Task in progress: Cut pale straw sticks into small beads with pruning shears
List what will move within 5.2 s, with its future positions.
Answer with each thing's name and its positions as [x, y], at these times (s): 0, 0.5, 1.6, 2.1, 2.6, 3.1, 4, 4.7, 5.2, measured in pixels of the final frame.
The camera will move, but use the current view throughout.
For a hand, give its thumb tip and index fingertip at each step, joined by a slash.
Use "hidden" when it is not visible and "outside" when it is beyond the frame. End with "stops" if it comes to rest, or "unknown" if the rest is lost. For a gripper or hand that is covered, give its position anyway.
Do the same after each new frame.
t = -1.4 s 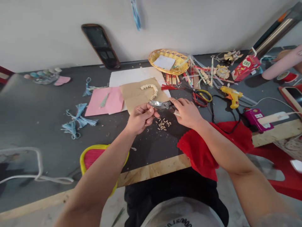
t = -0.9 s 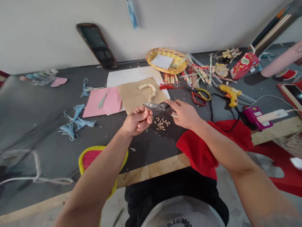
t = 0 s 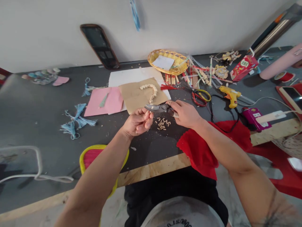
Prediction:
red and white handled pruning shears: [164, 108] [166, 106] [175, 103] stops
thin pale straw stick: [151, 112] [154, 114] [150, 107] [150, 104] [143, 102] [144, 101] [143, 102] [139, 96] [106, 98]
left hand: [150, 114]/[152, 118] [154, 116]/[156, 119] [151, 109]/[153, 110] [149, 106]/[151, 109] [143, 105]/[147, 108] [143, 105]/[147, 107] [145, 104]/[148, 105] [139, 99]/[143, 99] [113, 104]/[116, 100]
right hand: [174, 113]/[166, 102] [173, 113]/[168, 102] [176, 108]/[177, 97] [224, 62]/[222, 61] [218, 63]/[219, 64] [215, 51]/[213, 52] [166, 113]/[162, 117] [168, 110]/[165, 110] [165, 112]/[164, 114]

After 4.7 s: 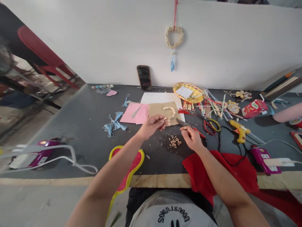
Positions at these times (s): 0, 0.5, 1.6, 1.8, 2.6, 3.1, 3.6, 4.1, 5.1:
thin pale straw stick: [165, 119] [139, 113] hidden hidden hidden [139, 114] stops
left hand: [164, 120]/[166, 120] [142, 117]/[144, 114] [149, 81]/[137, 76] [149, 81]/[137, 76] unknown
right hand: [182, 132]/[180, 131] [180, 133]/[178, 133] [175, 138]/[171, 133] [174, 138]/[171, 134] [174, 138]/[171, 137] [179, 132]/[177, 134] [185, 126]/[185, 135] [179, 125]/[176, 121] [180, 127]/[178, 127]

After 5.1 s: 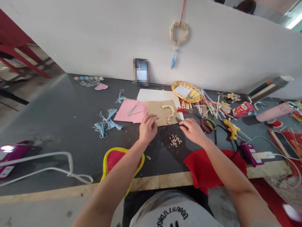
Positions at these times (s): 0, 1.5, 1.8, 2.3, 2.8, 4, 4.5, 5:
red and white handled pruning shears: [182, 123] [196, 124] [204, 103] [195, 94] stops
left hand: [153, 122]/[159, 119] [170, 135]/[167, 139] [171, 135]/[163, 140] [167, 130]/[163, 136] [165, 128]/[163, 134] [171, 135]/[165, 142] stops
right hand: [181, 126]/[179, 126] [196, 129]/[196, 130] [203, 108]/[204, 110] [195, 96]/[196, 97] [196, 96]/[197, 95] [234, 154]/[230, 150] [265, 166]/[260, 160] [238, 162]/[234, 158]

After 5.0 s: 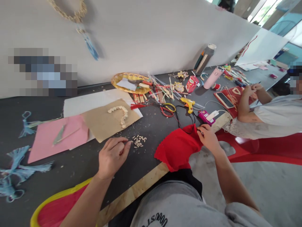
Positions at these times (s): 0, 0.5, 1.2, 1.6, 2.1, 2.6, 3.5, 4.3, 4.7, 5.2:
yellow hot glue gun: [189, 103] [188, 103] [176, 93] [149, 108] [146, 108] [146, 108] [160, 107] [142, 129] stops
left hand: [129, 142]/[122, 155] [126, 141]/[122, 153] [125, 140]/[119, 153] [123, 139]/[116, 153] [123, 139]/[116, 154] [122, 140]/[116, 154] [133, 138]/[135, 138] [115, 133]/[115, 132] [118, 134]/[118, 132] [118, 134]/[119, 133]
right hand: [199, 131]/[196, 129] [189, 110]/[193, 107] [172, 108]/[173, 102] [154, 120]/[153, 114] [153, 120]/[149, 116] [153, 120]/[149, 115] [156, 115]/[156, 115] [145, 134]/[142, 138] [144, 135]/[141, 138] [145, 136]/[144, 139]

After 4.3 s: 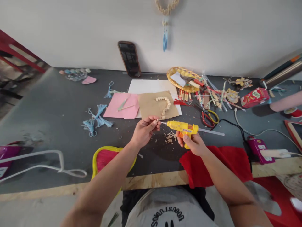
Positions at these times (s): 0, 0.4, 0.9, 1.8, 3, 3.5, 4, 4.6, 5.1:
red and white handled pruning shears: [194, 83] [194, 83] [194, 83] [194, 83] [194, 83] [194, 83] [194, 83] [193, 84] [202, 72]
yellow hot glue gun: [184, 129] [182, 129] [182, 129] [186, 126] [228, 118] stops
left hand: [158, 122]/[158, 119] [161, 124]/[161, 121] [161, 124]/[160, 122] [160, 124]/[160, 122] [164, 129]/[165, 126] [165, 133]/[168, 134] [164, 133]/[169, 133] [162, 129]/[167, 129] [161, 128]/[166, 128]
right hand: [184, 135]/[178, 136] [182, 136]/[177, 136] [182, 136]/[178, 138] [189, 131]/[183, 132] [227, 117]/[227, 119] [210, 118]/[209, 115] [200, 102]/[198, 99] [192, 86]/[195, 83] [205, 74]/[201, 79]

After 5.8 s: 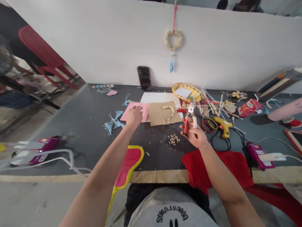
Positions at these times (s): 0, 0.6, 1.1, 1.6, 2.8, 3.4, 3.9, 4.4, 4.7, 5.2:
red and white handled pruning shears: [191, 115] [193, 117] [189, 120] stops
thin pale straw stick: [141, 112] [164, 126] [167, 126] [168, 127] [173, 132] stops
left hand: [141, 112]/[143, 110] [161, 129]/[166, 128] [169, 126]/[170, 127] [170, 128]/[170, 127] [173, 132]/[172, 135] [173, 134]/[171, 138] stops
right hand: [189, 130]/[187, 119] [191, 126]/[190, 121] [188, 128]/[189, 123] [174, 134]/[174, 134] [174, 133]/[174, 131] [174, 134]/[171, 133] [174, 134]/[172, 134] stops

